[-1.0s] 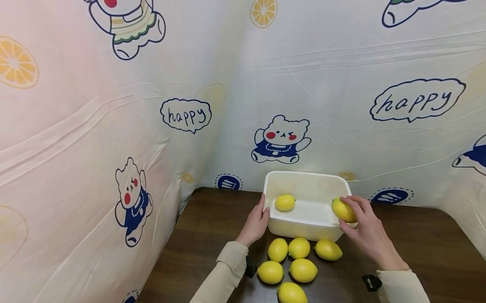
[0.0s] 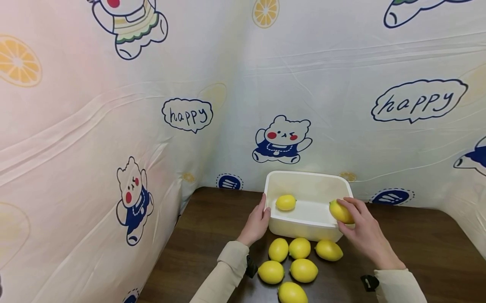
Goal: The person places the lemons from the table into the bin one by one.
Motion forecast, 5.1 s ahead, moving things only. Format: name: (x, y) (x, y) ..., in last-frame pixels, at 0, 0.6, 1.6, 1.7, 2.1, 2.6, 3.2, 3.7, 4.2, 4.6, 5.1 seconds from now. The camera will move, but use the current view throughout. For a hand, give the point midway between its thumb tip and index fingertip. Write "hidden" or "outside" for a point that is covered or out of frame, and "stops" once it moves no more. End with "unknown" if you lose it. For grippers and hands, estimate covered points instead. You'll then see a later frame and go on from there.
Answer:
yellow lemon: (342, 211) (329, 203) (286, 212) stops
right hand: (332, 213) (335, 213) (328, 217) (327, 218) (319, 223) (302, 243) (286, 262) (274, 283) (274, 288) (272, 294) (271, 301)

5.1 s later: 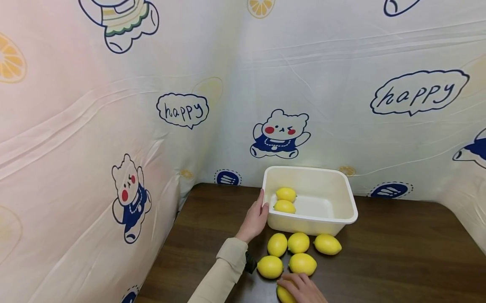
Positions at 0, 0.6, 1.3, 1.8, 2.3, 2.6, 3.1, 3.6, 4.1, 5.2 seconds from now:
yellow lemon: (289, 293) (290, 294) (290, 293) (291, 292) (291, 293) (292, 293) (293, 292) (294, 290) (297, 286) (304, 277)
right hand: (270, 296) (272, 298) (271, 297) (272, 295) (272, 297) (273, 295) (274, 293) (275, 291) (282, 286) (292, 279)

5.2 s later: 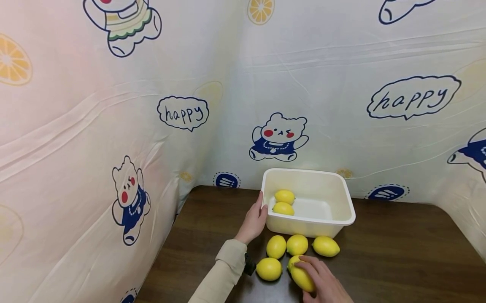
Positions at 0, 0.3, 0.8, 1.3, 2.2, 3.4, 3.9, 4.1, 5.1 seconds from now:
yellow lemon: (303, 278) (305, 276) (310, 269) (314, 262) (317, 251) (319, 235) (319, 230) (319, 228) (321, 218)
right hand: (291, 280) (293, 278) (298, 272) (301, 265) (304, 255) (308, 237) (308, 233) (308, 231) (311, 221)

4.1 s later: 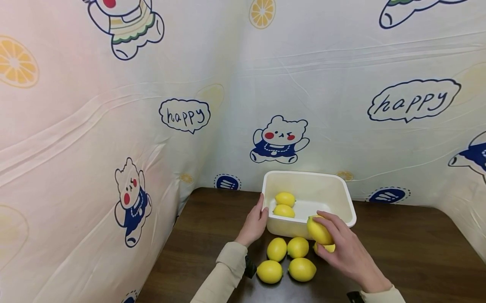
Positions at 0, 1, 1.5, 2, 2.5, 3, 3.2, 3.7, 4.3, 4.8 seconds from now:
yellow lemon: (320, 231) (322, 220) (322, 215) (322, 211) (324, 208) (324, 205) stops
right hand: (309, 233) (312, 223) (313, 218) (313, 214) (314, 210) (314, 209) (313, 208) (314, 207) (313, 205) (311, 204)

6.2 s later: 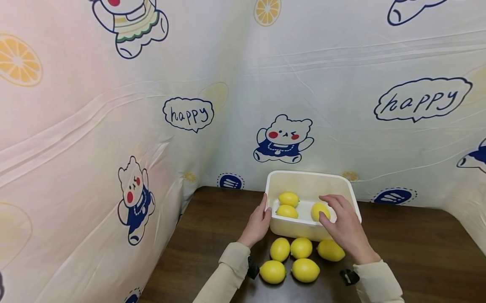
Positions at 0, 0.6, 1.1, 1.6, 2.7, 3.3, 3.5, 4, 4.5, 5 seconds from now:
yellow lemon: (305, 270) (305, 270) (305, 270) (305, 270) (304, 272) (302, 276) (302, 280) (302, 284) stops
right hand: (314, 206) (313, 211) (304, 229) (296, 254) (292, 275) (291, 281) (291, 285) stops

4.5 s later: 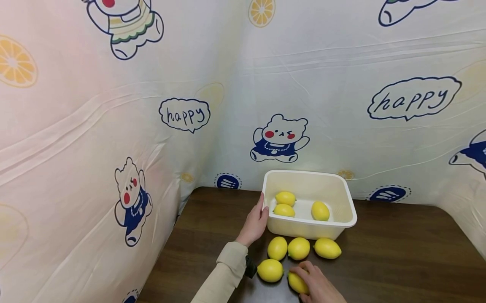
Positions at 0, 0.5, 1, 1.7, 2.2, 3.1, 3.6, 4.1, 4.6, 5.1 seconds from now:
yellow lemon: (299, 282) (299, 282) (300, 281) (300, 277) (302, 274) (304, 265) (306, 257) (308, 250) (310, 242) (316, 231)
right hand: (288, 286) (288, 285) (288, 284) (287, 281) (289, 276) (293, 266) (294, 260) (297, 253) (299, 244) (305, 233)

